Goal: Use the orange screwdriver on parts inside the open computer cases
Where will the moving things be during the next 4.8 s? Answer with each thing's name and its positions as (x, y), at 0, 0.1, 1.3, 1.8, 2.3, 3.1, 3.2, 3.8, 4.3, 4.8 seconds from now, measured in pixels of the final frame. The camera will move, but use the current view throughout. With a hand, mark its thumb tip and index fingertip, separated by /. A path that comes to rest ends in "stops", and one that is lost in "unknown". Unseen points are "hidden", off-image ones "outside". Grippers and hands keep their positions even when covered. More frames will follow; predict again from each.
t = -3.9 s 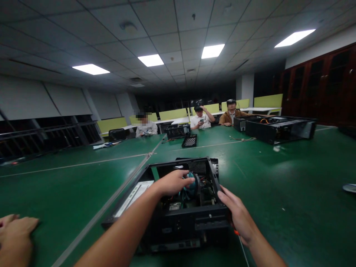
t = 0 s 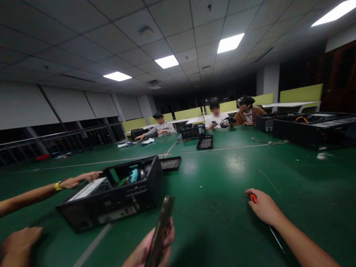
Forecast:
orange and black screwdriver: (265, 219) (261, 215) (246, 212) stops
smartphone: (160, 233) (169, 213) (184, 210) (185, 211) (184, 211) (185, 211) (185, 211) (185, 211) (187, 213) (188, 214)
left hand: (146, 223)/(167, 206) (145, 210)/(170, 196) (168, 199)/(183, 191) (168, 199)/(183, 192) (168, 199)/(184, 192) (168, 199)/(184, 192) (169, 199)/(184, 192) (169, 200)/(184, 192) (171, 202)/(187, 194) (172, 203)/(187, 196)
right hand: (251, 201)/(246, 194) (246, 198)/(246, 193) (183, 222)/(185, 198) (192, 237)/(191, 194) (194, 231)/(190, 195) (191, 227)/(190, 195) (191, 227)/(190, 195) (192, 223)/(189, 195) (194, 208)/(188, 198) (191, 205)/(189, 202)

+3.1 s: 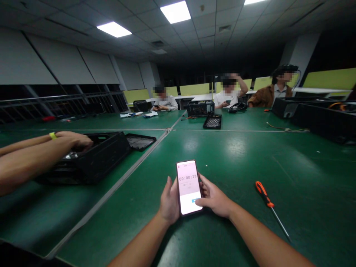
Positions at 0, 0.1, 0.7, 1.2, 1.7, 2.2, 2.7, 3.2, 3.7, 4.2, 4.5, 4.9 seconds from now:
smartphone: (189, 188) (189, 188) (189, 188) (192, 191) (193, 192) (184, 185) (185, 188) (183, 187) (183, 186) (180, 180) (176, 179) (176, 178)
left hand: (172, 175)/(189, 169) (172, 175)/(189, 169) (173, 176)/(189, 170) (175, 178)/(191, 172) (176, 180)/(192, 174) (179, 179)/(189, 173) (186, 185)/(187, 174) (181, 178)/(185, 175) (174, 174)/(184, 170) (174, 184)/(178, 169) (185, 187)/(175, 169) (181, 186)/(174, 168)
right hand: (195, 204)/(194, 172) (196, 204)/(194, 172) (196, 201)/(194, 173) (200, 187)/(193, 176) (197, 183)/(193, 180) (233, 175)/(222, 173) (295, 182)/(278, 180) (296, 183)/(280, 179) (287, 185)/(278, 181) (285, 188)/(277, 182) stops

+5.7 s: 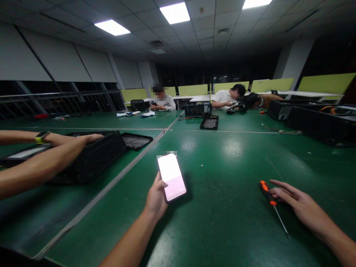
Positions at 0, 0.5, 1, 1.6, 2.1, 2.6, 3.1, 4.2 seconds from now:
left hand: (170, 185)/(168, 167) (168, 180)/(170, 169) (165, 176)/(172, 173) (165, 174)/(172, 171) (168, 177)/(172, 173) (165, 174)/(172, 172) (170, 178)/(172, 174) (170, 184)/(171, 176)

